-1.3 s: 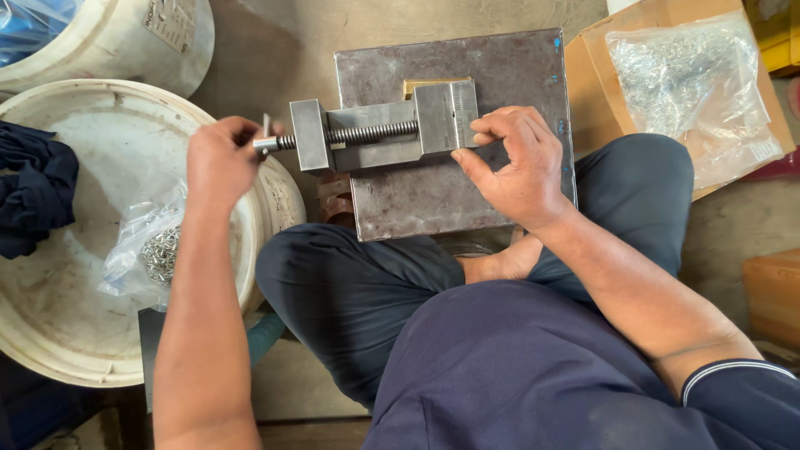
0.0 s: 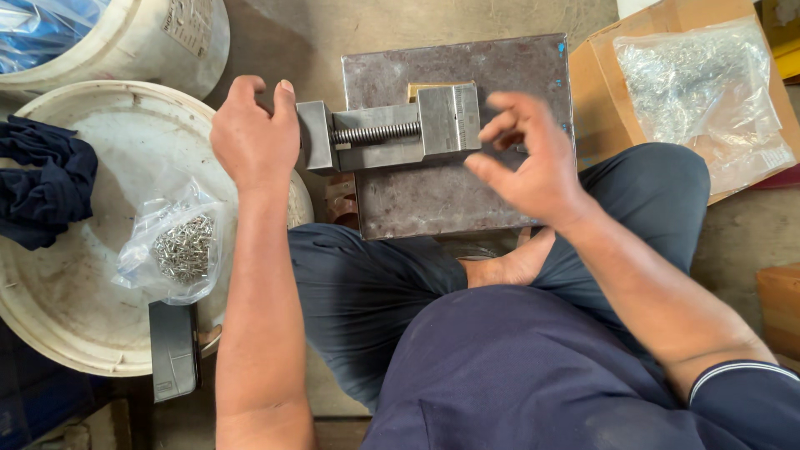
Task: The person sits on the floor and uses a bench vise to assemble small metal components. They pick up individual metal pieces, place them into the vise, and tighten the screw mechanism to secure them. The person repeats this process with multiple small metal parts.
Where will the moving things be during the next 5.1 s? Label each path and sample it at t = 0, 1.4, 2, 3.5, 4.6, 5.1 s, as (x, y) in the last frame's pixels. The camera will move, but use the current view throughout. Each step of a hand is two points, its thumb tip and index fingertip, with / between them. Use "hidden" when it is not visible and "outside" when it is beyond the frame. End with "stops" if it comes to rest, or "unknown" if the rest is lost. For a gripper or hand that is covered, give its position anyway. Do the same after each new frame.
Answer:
steel screw vise: (385, 130) (382, 131) (383, 131) (374, 135) (380, 130) (377, 147)
brass bar: (435, 87) (435, 87) (435, 87) hidden (411, 90) (464, 116)
left hand: (284, 87)/(263, 89) (285, 87)/(281, 106) (286, 88)/(280, 107) (284, 89)/(279, 107) (278, 92)/(245, 81) (472, 176)/(418, 81)
right hand: (472, 162)/(496, 100) (452, 161)/(468, 129) (451, 161)/(466, 131) (402, 179)/(362, 90) (413, 67)/(399, 83) (404, 89)/(400, 80)

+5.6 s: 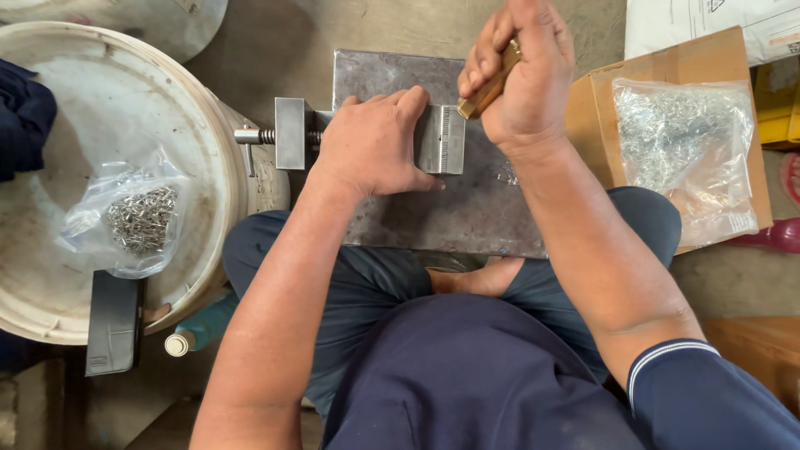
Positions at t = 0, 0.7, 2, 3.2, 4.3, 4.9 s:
brass bar: (490, 82) (469, 86) (478, 118) (470, 153) (478, 122) (493, 99)
right hand: outside/(507, 41) (481, 21)/(472, 84) (500, 76)/(487, 125) (451, 149)/(454, 171) (477, 86)/(474, 126) (514, 42)/(496, 109)

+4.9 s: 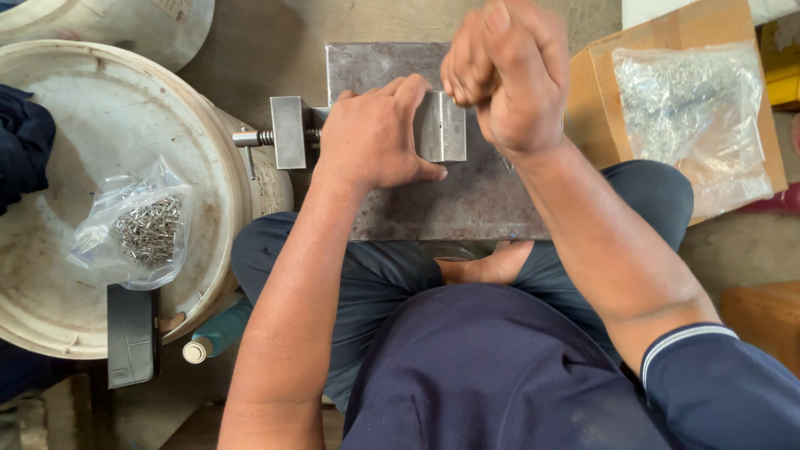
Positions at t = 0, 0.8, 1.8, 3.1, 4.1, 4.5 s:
steel screw vise: (365, 130) (363, 131) (357, 146) (378, 137) (393, 126) (388, 128)
brass bar: (481, 82) (405, 50) (404, 87) stops
left hand: (440, 175)/(418, 98) (439, 179)/(417, 93) (174, 107)/(193, 76) (243, 102)/(248, 94) (238, 62)/(259, 99) (254, 56)/(274, 106)
right hand: (496, 19)/(484, 93) (363, 40)/(377, 53) (417, 125)/(409, 90) (474, 225)/(475, 187) (469, 232)/(468, 208) (469, 232)/(466, 208)

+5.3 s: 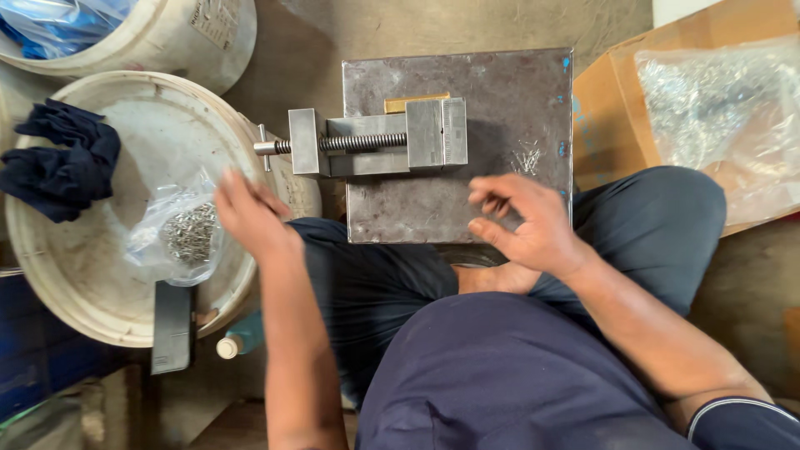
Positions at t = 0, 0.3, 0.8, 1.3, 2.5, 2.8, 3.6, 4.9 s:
bunch of small metal pins: (442, 132) (442, 132) (437, 134) (442, 187) (360, 232) hidden hidden hidden
left hand: (222, 163)/(241, 175) (358, 182)/(421, 199) (371, 149)/(458, 171) (379, 147)/(456, 167) (343, 210)/(363, 215) (197, 220)/(208, 225) (189, 189)/(193, 187) (264, 166)/(256, 137)
right hand: (468, 226)/(472, 182) (441, 196)/(443, 90) (445, 190)/(419, 111) (448, 227)/(450, 153) (508, 205)/(519, 163) (503, 210)/(515, 174) (486, 225)/(485, 207) (481, 241)/(486, 218)

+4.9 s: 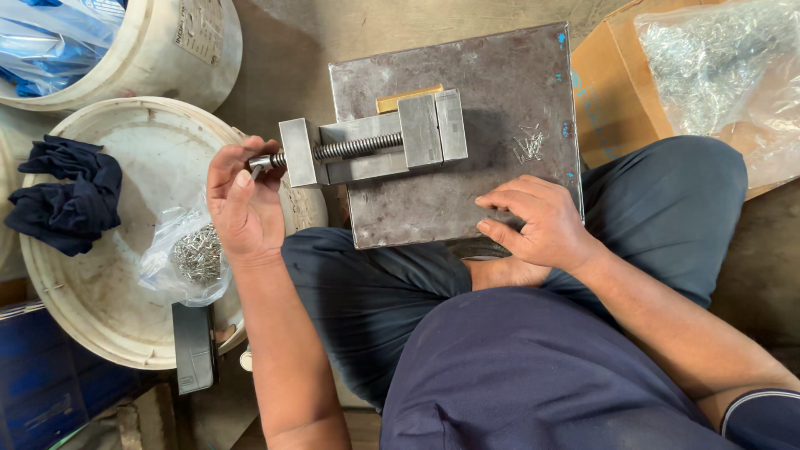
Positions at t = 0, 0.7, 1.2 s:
left hand: (246, 174)/(234, 144) (283, 160)/(273, 152) (237, 159)/(260, 139)

